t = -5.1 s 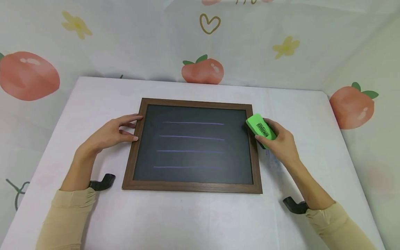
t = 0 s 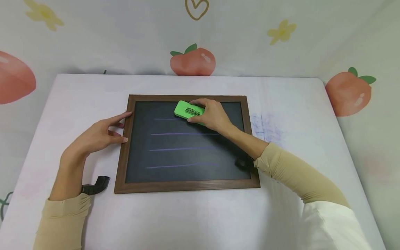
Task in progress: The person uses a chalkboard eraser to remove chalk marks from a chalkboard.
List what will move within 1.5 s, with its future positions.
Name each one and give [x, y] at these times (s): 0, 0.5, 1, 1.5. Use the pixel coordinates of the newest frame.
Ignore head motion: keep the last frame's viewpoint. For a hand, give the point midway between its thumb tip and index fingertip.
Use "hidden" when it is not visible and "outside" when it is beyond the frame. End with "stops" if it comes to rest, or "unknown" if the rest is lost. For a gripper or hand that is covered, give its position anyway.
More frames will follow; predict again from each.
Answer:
green chalkboard eraser: hidden [183, 112] [174, 112] [162, 114]

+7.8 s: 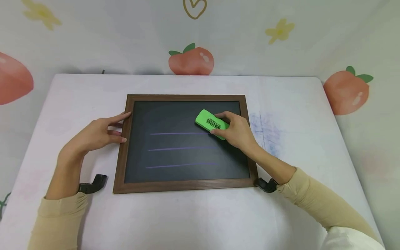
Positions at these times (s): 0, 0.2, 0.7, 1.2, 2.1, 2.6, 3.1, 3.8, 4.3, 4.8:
green chalkboard eraser: [212, 124] [210, 124] [198, 125] [192, 126] [175, 127] [166, 127] [161, 128] [163, 130] [172, 131] [171, 130]
right hand: [212, 124] [210, 124] [197, 125] [191, 126] [173, 127] [164, 128] [159, 129] [161, 131] [170, 131] [169, 131]

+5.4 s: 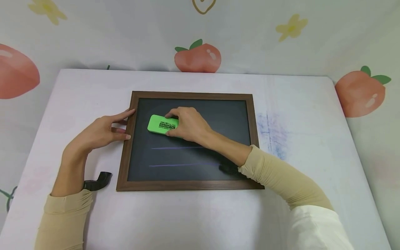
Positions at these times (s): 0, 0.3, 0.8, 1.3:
green chalkboard eraser: [166, 126] [166, 126] [176, 122] [184, 121]
right hand: [164, 126] [165, 126] [175, 124] [182, 122]

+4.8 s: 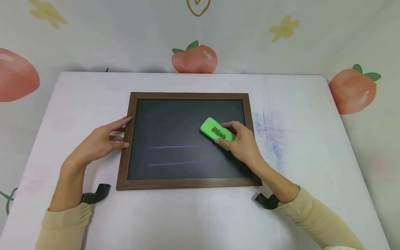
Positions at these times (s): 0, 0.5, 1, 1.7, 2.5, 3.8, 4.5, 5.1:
green chalkboard eraser: [217, 133] [210, 134] [200, 136] [186, 139] [171, 141] [163, 148] [171, 145] [160, 143]
right hand: [218, 134] [209, 136] [198, 138] [185, 140] [170, 143] [162, 149] [170, 146] [159, 144]

